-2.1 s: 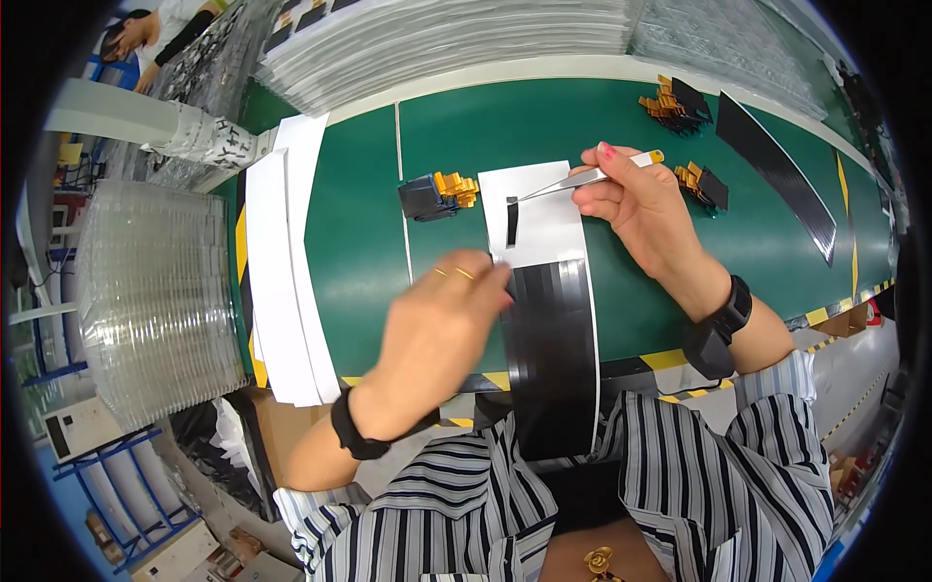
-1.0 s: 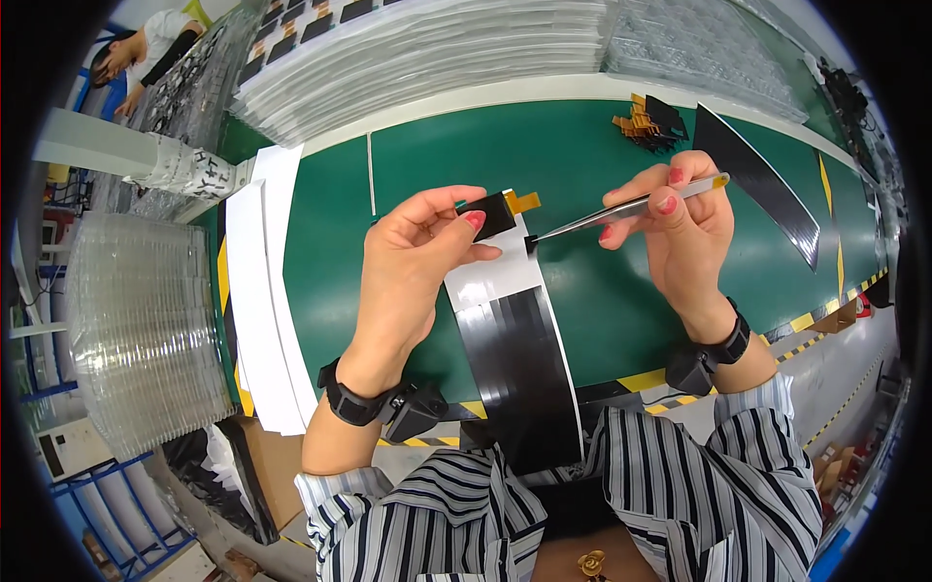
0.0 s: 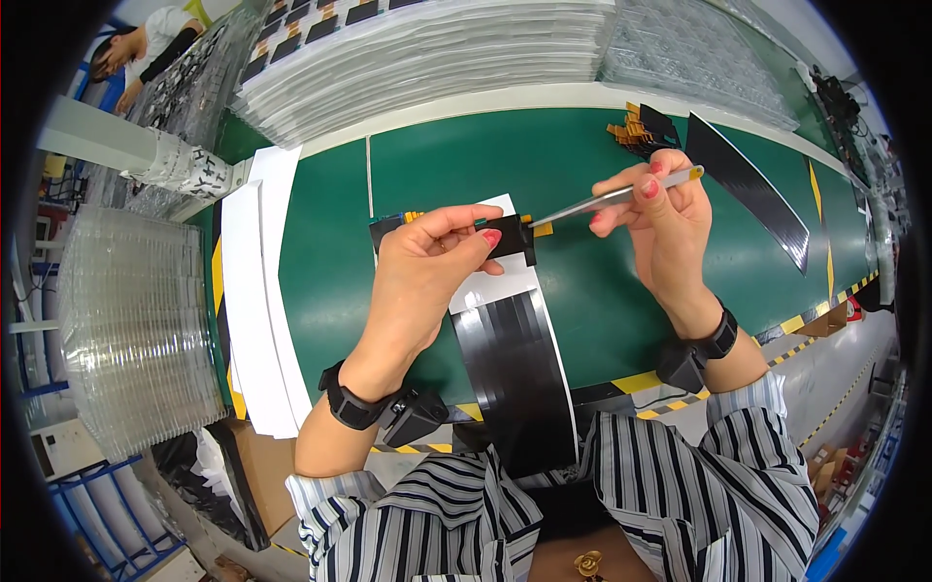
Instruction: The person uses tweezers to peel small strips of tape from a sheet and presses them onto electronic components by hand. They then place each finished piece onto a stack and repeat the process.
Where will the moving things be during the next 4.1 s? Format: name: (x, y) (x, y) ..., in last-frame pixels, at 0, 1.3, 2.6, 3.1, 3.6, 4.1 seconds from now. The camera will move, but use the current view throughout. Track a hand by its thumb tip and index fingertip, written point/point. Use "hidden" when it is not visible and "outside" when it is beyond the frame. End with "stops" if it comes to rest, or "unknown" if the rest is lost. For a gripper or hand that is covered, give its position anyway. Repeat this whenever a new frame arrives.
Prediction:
metal tweezers: (617, 196) (736, 226) hidden hidden (550, 224) (597, 258)
black component with orange flex cable: (505, 234) (511, 235) (531, 252) (678, 211) stops
small black tape strip: (529, 243) (529, 234) (596, 230) hidden hidden hidden
left hand: (485, 234)/(493, 210) (488, 244)/(500, 223) (582, 247)/(578, 227) (590, 238)/(587, 207) (481, 356)/(476, 317) (495, 337)/(508, 294)
right hand: (656, 175)/(651, 171) (693, 204)/(674, 183) (618, 239)/(612, 223) (756, 189)/(743, 182) (548, 218)/(533, 227) (602, 241)/(586, 249)

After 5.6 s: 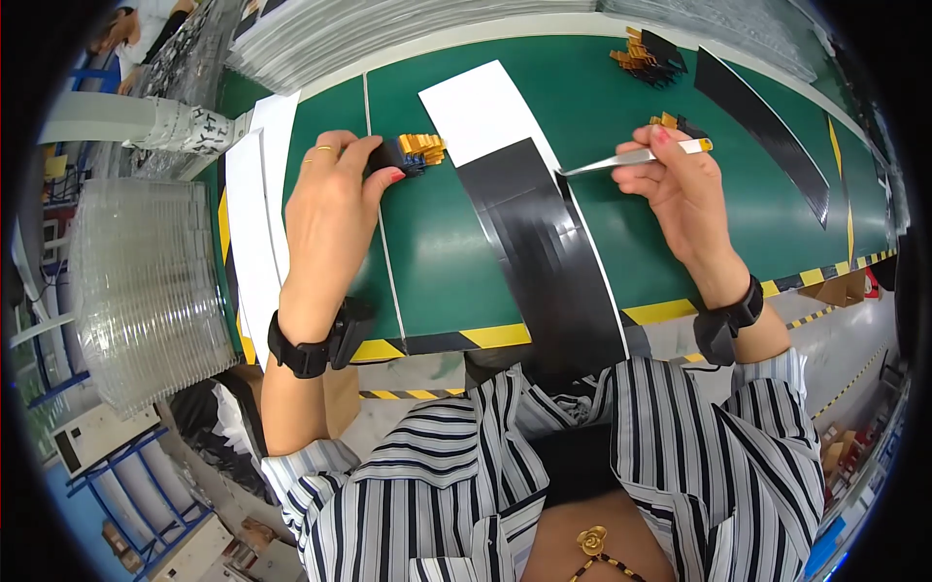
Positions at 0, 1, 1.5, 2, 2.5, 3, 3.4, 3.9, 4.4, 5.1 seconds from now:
metal tweezers: (638, 157) (672, 108) (669, 78) (631, 76) (629, 88) (622, 77) (623, 74) (733, 97) (659, 108) (668, 121)
black component with orange flex cable: (386, 154) (572, 227) (497, 109) (516, 132) (507, 124) (518, 135) (519, 137) (510, 120) (530, 114) (570, 123)
small black tape strip: (564, 189) (588, 126) (560, 121) (539, 103) (539, 130) (533, 111) (535, 109) (514, 89) (533, 82) (576, 99)
left hand: (385, 169)/(373, 138) (583, 242)/(570, 221) (480, 76)/(484, 69) (501, 101)/(500, 97) (488, 97)/(482, 97) (500, 109)/(494, 107) (501, 110)/(499, 109) (497, 103)/(488, 106) (528, 102)/(514, 100) (547, 107)/(542, 91)
right hand: (671, 132)/(642, 133) (711, 90)/(683, 79) (706, 59)/(701, 54) (666, 55)/(659, 54) (668, 62)/(654, 56) (656, 55)/(641, 51) (655, 54)/(641, 50) (680, 72)/(670, 50) (600, 96)/(590, 83) (610, 107)/(605, 99)

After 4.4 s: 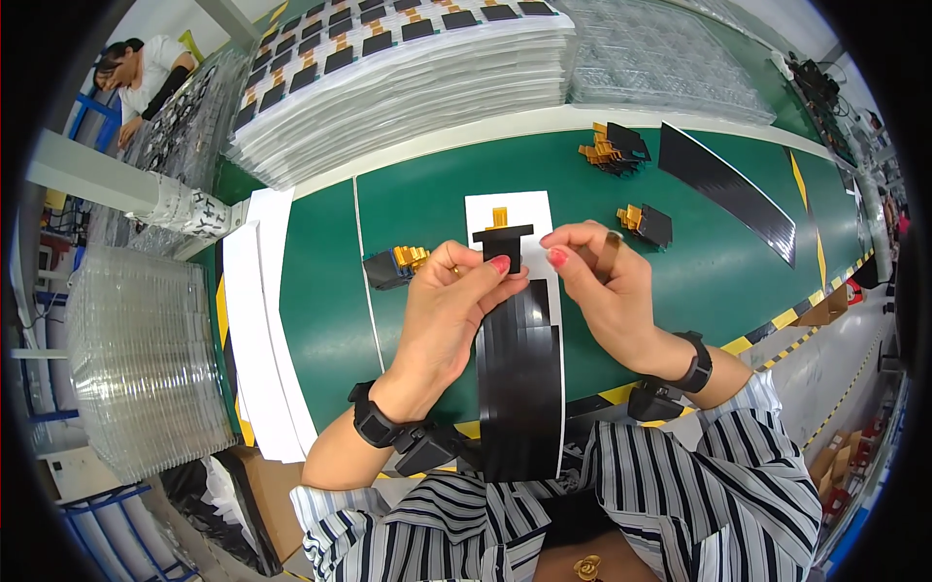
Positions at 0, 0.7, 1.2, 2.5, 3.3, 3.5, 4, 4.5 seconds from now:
metal tweezers: (607, 255) (616, 261) (600, 275) (601, 253) (603, 256) (597, 265) (584, 242) (587, 232)
black component with orange flex cable: (501, 249) (529, 262) (530, 274) (655, 221) stops
black component with orange flex cable: (382, 268) (382, 268) (382, 268) (382, 268) (482, 260) (489, 250) (506, 272) (512, 272)
small black tape strip: (502, 233) (540, 246) (547, 262) hidden hidden hidden hidden hidden
small black tape strip: hidden hidden hidden (546, 289) (536, 295) (526, 309) (519, 279) (519, 276)
left hand: (498, 261)/(486, 260) (513, 266)/(509, 253) (535, 277)/(537, 260) (495, 319)/(495, 284) (484, 294)/(479, 268) (482, 254)/(481, 239) (499, 271)/(501, 257) unknown
right hand: (557, 252)/(549, 237) (566, 256)/(562, 249) (569, 263)/(565, 255) (615, 233)/(596, 238) (627, 237)/(617, 220) (619, 247)/(618, 232) (601, 228)/(604, 222) (602, 218)/(604, 215)

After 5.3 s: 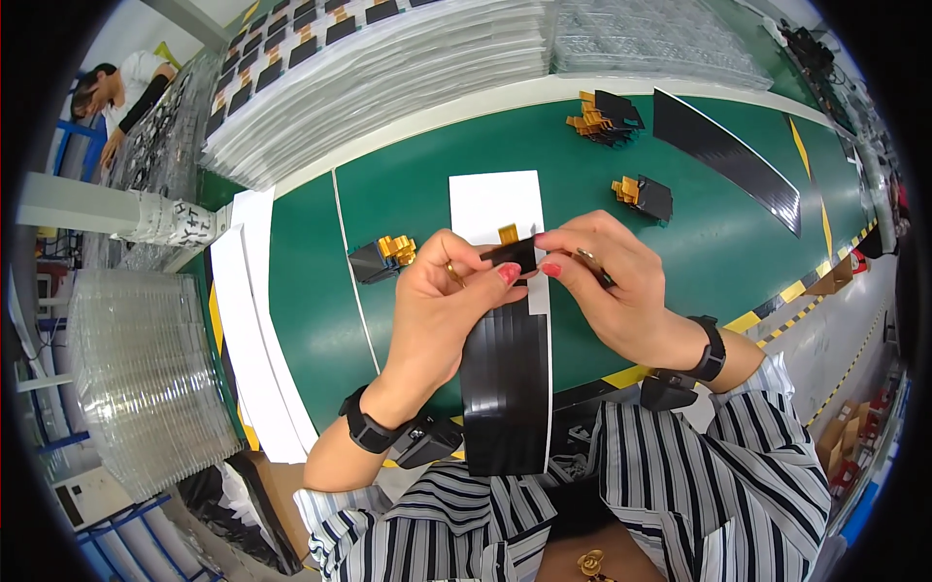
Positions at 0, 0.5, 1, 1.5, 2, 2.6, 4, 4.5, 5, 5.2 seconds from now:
metal tweezers: (594, 268) (603, 264) (617, 239) (617, 264) (603, 257) (593, 233) (623, 250) (628, 262) hidden hidden
black component with orange flex cable: (511, 258) (528, 259) (522, 268) (522, 291) (516, 277) (508, 266) (532, 264) (538, 267) (665, 193) (665, 198)
small black tape strip: (511, 246) (530, 249) (523, 252) (539, 270) (529, 259) (524, 247) (561, 250) (572, 250) hidden hidden
left hand: (502, 268)/(483, 263) (507, 276)/(495, 257) (508, 270)/(504, 253) (508, 269)/(518, 261) (499, 261)/(505, 251) (505, 254)/(502, 256) (547, 263)/(542, 251) (557, 262)/(558, 242) (556, 255)/(559, 226) (556, 255)/(562, 230)
right hand: (555, 262)/(548, 242) (558, 254)/(556, 241) (561, 261)/(552, 243) (568, 276)/(555, 258) (569, 270)/(561, 259) (557, 250)/(551, 255) (586, 258)/(585, 248) (611, 249)/(606, 248) (697, 195)/(705, 169) (688, 211)/(694, 173)

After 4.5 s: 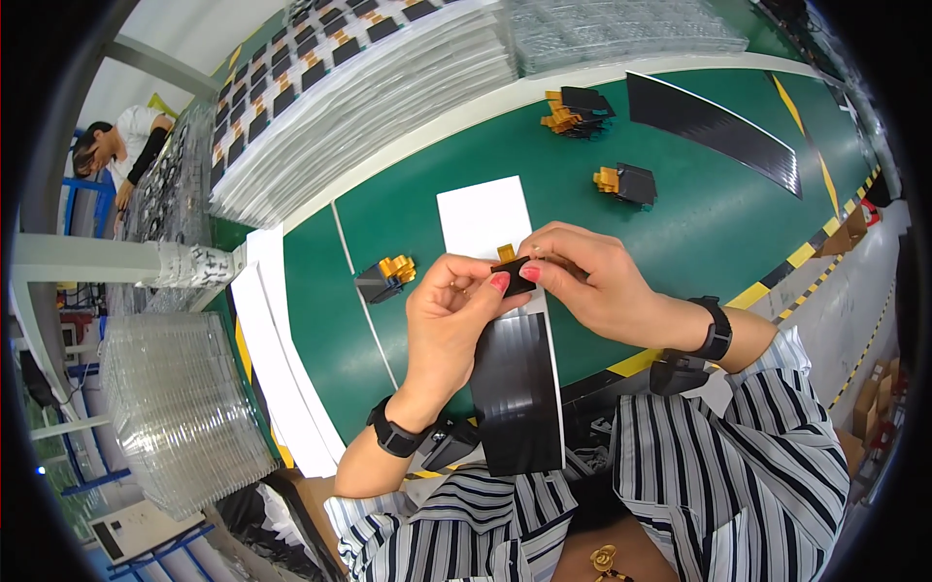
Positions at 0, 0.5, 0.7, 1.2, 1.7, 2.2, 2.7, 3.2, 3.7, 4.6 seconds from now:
metal tweezers: (565, 266) hidden hidden hidden (551, 243) (544, 256) (540, 258) (546, 252) (524, 240) (521, 231)
black component with orange flex cable: (511, 276) (631, 181) stops
black component with orange flex cable: (373, 282) (373, 282) (373, 282) (373, 282) (373, 282) (385, 297) (397, 313) (480, 253) (462, 248) (486, 266)
small black tape strip: hidden hidden hidden hidden (497, 292) (492, 306) (490, 311) (477, 320) (460, 294) (464, 298)
left hand: (498, 278)/(496, 259) (500, 270)/(502, 243) (502, 270)/(506, 246) (513, 313)/(505, 285) (496, 358)/(483, 317) (395, 325)/(374, 293) (384, 345)/(366, 312) (428, 296)/(429, 285) (413, 274)/(409, 265) (438, 292)/(427, 286)
right hand: (546, 258)/(542, 257) (643, 183)/(646, 155) (639, 199)/(639, 160) (657, 189)/(658, 166) (543, 233)/(533, 237) (555, 227)/(535, 241) (548, 226)/(531, 241) (582, 212)/(544, 187) (538, 211)/(536, 201) (536, 202)/(534, 196)

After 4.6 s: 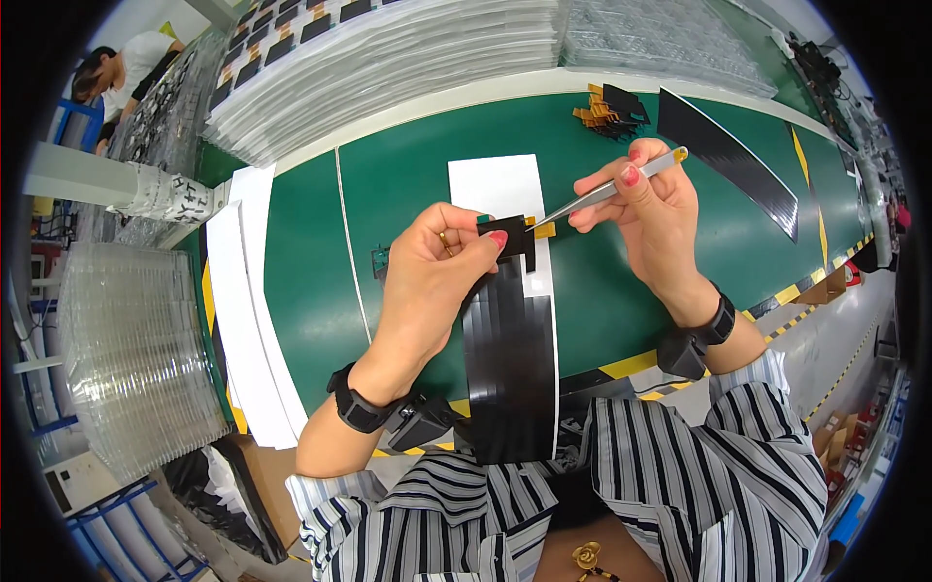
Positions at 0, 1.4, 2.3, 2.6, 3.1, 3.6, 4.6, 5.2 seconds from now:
metal tweezers: (609, 189) (632, 234) (620, 251) (638, 233) (665, 207) (587, 215) (635, 205) (606, 183)
black component with orange flex cable: (505, 236) (517, 226) (527, 256) (637, 189) (660, 181) (660, 181) hidden hidden
black component with orange flex cable: hidden (402, 267) (402, 267) (402, 267) (402, 267) (402, 267) (473, 193) (500, 226)
small black tape strip: (530, 247) (537, 203) (558, 231) hidden hidden hidden hidden hidden
small black tape strip: hidden hidden hidden hidden (556, 254) (518, 253) (546, 247) (524, 228)
left hand: (496, 236)/(485, 228) (539, 230)/(519, 227) (557, 242)/(556, 229) (571, 232)/(576, 210) (531, 288)/(531, 242) (494, 299)/(490, 255) (473, 200)/(470, 176) (496, 228)/(493, 203)
right hand: (636, 162)/(628, 158) (588, 218)/(584, 199) (592, 237)/(594, 224) (691, 168)/(683, 157) (671, 187)/(653, 193) (597, 188)/(576, 199) (674, 183)/(668, 161) (635, 164)/(636, 156)

